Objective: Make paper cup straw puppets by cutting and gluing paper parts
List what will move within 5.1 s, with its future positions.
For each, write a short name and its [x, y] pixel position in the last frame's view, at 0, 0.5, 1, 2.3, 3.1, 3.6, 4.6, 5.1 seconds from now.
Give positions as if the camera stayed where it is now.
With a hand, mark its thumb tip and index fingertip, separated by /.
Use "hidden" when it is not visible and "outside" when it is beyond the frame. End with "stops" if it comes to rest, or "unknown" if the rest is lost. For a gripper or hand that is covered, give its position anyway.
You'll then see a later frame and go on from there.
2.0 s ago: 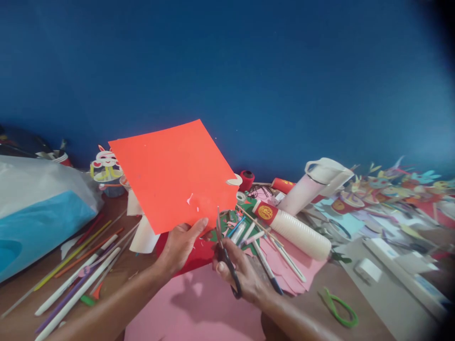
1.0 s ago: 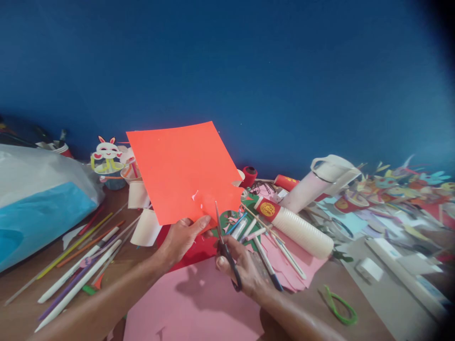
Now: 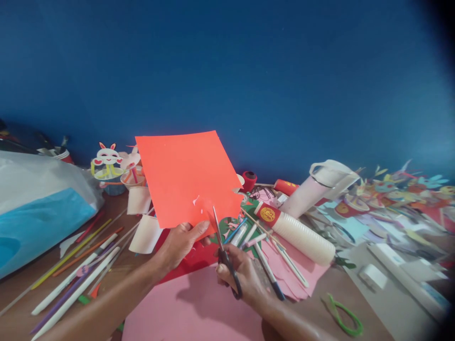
large orange paper sheet: [191, 178] [204, 177] [222, 188] [223, 206] [223, 203] [223, 200] [228, 201] [232, 201]
left hand: [208, 221]/[210, 240] [209, 224]/[201, 247] [218, 231]/[216, 232] [204, 230]/[207, 236] [199, 221]/[197, 225] [199, 220]/[196, 225] [206, 230]/[199, 243] [207, 234]/[200, 244]
right hand: [217, 268]/[218, 258] [222, 270]/[217, 264] [227, 264]/[221, 258] unknown

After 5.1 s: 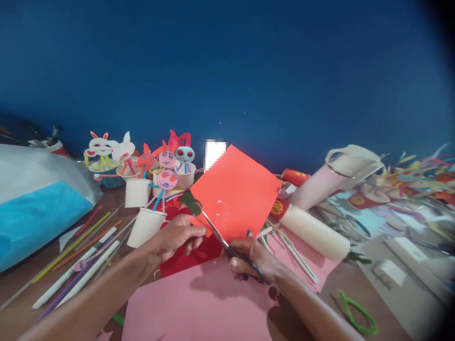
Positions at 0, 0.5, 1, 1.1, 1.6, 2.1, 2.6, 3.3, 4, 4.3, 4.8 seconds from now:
black-handled scissors: [232, 250] [232, 251] [235, 255] [235, 253] [235, 256] [236, 260] [234, 256] stops
large orange paper sheet: [235, 194] [236, 194] [238, 196] [238, 195] [233, 200] [241, 207] [240, 201] [250, 198] [254, 199] stops
left hand: [207, 230]/[200, 241] [207, 230]/[200, 241] [208, 232]/[202, 241] [208, 232]/[202, 241] [209, 234]/[206, 239] [212, 238]/[205, 245] [214, 229]/[209, 240] [211, 226]/[211, 236] [214, 231]/[208, 242] [214, 231]/[208, 243] [216, 234]/[210, 248]
right hand: [230, 263]/[224, 260] [228, 265]/[225, 261] [231, 268]/[228, 263] [233, 269]/[229, 262] [230, 273]/[230, 265] [235, 271]/[232, 274] [229, 274]/[232, 268] [228, 265]/[227, 266] stops

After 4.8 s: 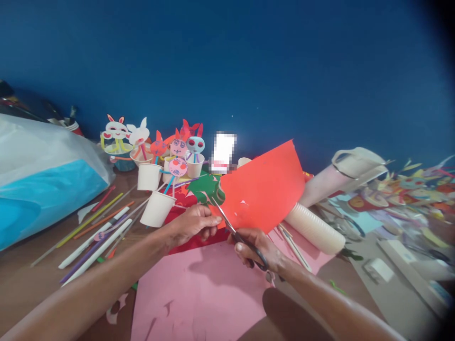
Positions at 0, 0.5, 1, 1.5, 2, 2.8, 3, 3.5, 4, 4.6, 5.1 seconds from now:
large orange paper sheet: [263, 189] [257, 197] [256, 196] [255, 195] [256, 196] [253, 201] [253, 201] [253, 202] [252, 203] [251, 203] [247, 208]
small orange paper cutout: [216, 215] [219, 219] [221, 216] [219, 221] [219, 227] [219, 231] [218, 231] [218, 233] [216, 236] [214, 237] [202, 200]
left hand: [224, 218]/[217, 230] [223, 217]/[215, 236] [221, 211]/[218, 228] [220, 215]/[214, 232] [221, 220]/[214, 234] [223, 225]/[211, 239] [223, 226]/[210, 238] [221, 229]/[209, 237] [220, 231]/[207, 239] [219, 234]/[209, 242] [207, 206]/[202, 216]
right hand: [234, 246]/[232, 246] [236, 251]/[233, 247] [238, 247]/[234, 245] [238, 247]/[232, 244] [239, 252]/[233, 247] [240, 255]/[235, 249] [240, 257]/[236, 251] [239, 258]/[238, 251] [241, 262]/[240, 255] [240, 263]/[239, 254] [228, 251]/[228, 235]

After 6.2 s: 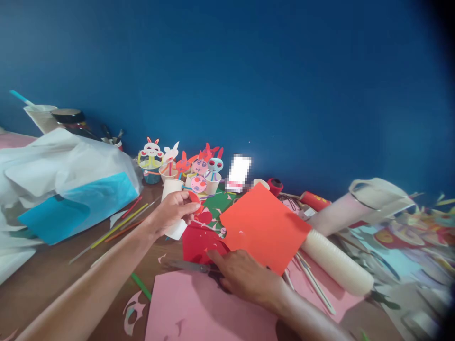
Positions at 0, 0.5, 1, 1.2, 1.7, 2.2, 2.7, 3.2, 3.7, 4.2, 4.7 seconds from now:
black-handled scissors: [205, 269] [235, 265] [230, 223] [228, 224] [223, 233] [221, 234] [224, 235] stops
small orange paper cutout: [195, 201] [196, 199] [203, 205] [207, 208] [203, 204] [204, 204] [206, 206] [208, 204] [208, 205] stops
left hand: [202, 205]/[199, 207] [199, 199]/[200, 202] [206, 202]/[207, 204] [212, 210]/[211, 209] [209, 207]/[209, 209] [212, 211]/[209, 213] [212, 214]/[209, 217] [212, 211]/[208, 215] [212, 211]/[208, 215] [210, 211]/[212, 212] [210, 211]/[211, 212]
right hand: [226, 276]/[214, 260] [250, 276]/[238, 265] [234, 232]/[222, 224] [229, 232]/[219, 228] [221, 243]/[214, 232] [221, 243]/[213, 232] [220, 244]/[215, 230] [222, 242]/[216, 231] stops

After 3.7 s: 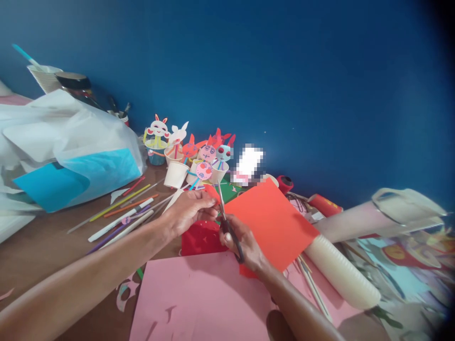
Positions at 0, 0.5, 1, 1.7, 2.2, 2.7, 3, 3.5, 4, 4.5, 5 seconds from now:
small orange paper cutout: [213, 194] [213, 196] [213, 196] [214, 198] [214, 197] [215, 200] [215, 201] [214, 204] [215, 206] [216, 208] [216, 210]
left hand: [216, 201]/[211, 204] [214, 200]/[216, 201] [214, 201]/[215, 201] [215, 202]/[216, 206] [215, 203]/[215, 206] [217, 206]/[216, 210] [217, 202]/[217, 207] [216, 203]/[215, 208] [217, 205]/[216, 210] [219, 205]/[215, 213] [219, 206]/[215, 214]

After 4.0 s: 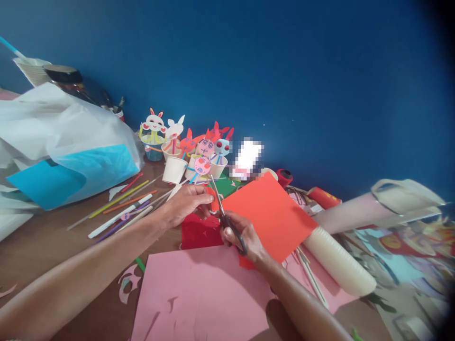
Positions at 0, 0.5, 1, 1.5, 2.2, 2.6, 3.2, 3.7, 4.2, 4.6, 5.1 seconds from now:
small orange paper cutout: [213, 200] [215, 202] [215, 204] [214, 205] [213, 207] [212, 209] [210, 212] [207, 213] [205, 214] stops
left hand: [215, 199]/[214, 204] [218, 200]/[214, 207] [217, 200]/[214, 208] [216, 201]/[211, 209] [214, 201]/[214, 206] [213, 201]/[211, 209] [213, 204]/[211, 210] [212, 206]/[210, 212] [212, 207]/[206, 214] stops

